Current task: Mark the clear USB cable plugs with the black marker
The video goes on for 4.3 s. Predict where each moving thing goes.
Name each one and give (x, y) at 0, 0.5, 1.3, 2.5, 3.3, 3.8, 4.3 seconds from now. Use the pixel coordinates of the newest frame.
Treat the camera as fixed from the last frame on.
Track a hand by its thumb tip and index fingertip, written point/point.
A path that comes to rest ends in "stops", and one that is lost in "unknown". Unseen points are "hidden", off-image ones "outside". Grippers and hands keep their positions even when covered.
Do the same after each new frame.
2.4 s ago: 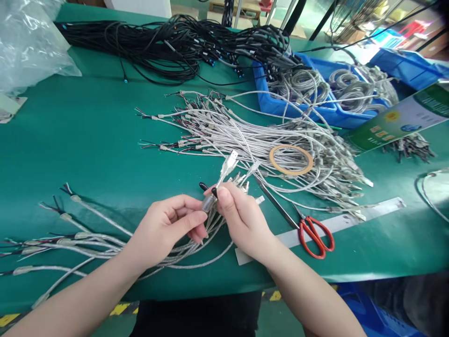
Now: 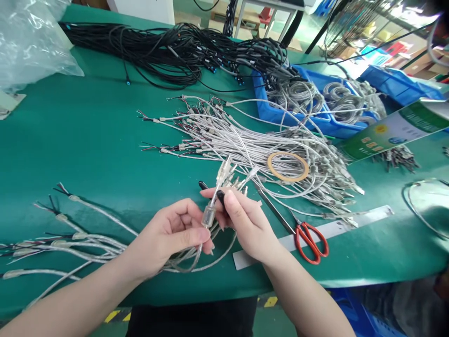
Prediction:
black marker: (218, 195) (209, 198) (220, 193) (213, 193) (223, 192) (226, 191) (211, 200)
left hand: (213, 227)/(199, 226) (208, 226)/(198, 229) (207, 220)/(205, 242) (208, 223)/(202, 222) (209, 215)/(211, 233) (215, 228)/(205, 225) (208, 220)/(202, 222)
right hand: (224, 195)/(203, 196) (211, 209)/(208, 214) (220, 196)/(209, 198) (219, 201)/(215, 210) (220, 193)/(213, 199) (220, 192)/(227, 208) (218, 204)/(203, 192)

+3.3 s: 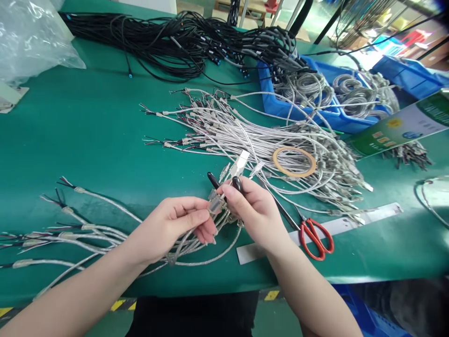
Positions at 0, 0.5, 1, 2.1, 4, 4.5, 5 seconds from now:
black marker: (228, 186) (231, 186) (216, 195) (227, 188) hidden (240, 173) (293, 153)
left hand: (215, 210)/(216, 228) (220, 223)/(210, 220) (213, 215)/(207, 217) (214, 214)/(213, 227) unknown
right hand: (226, 187)/(218, 194) (225, 187)/(232, 203) (223, 198)/(208, 186) (231, 188)/(215, 191) unknown

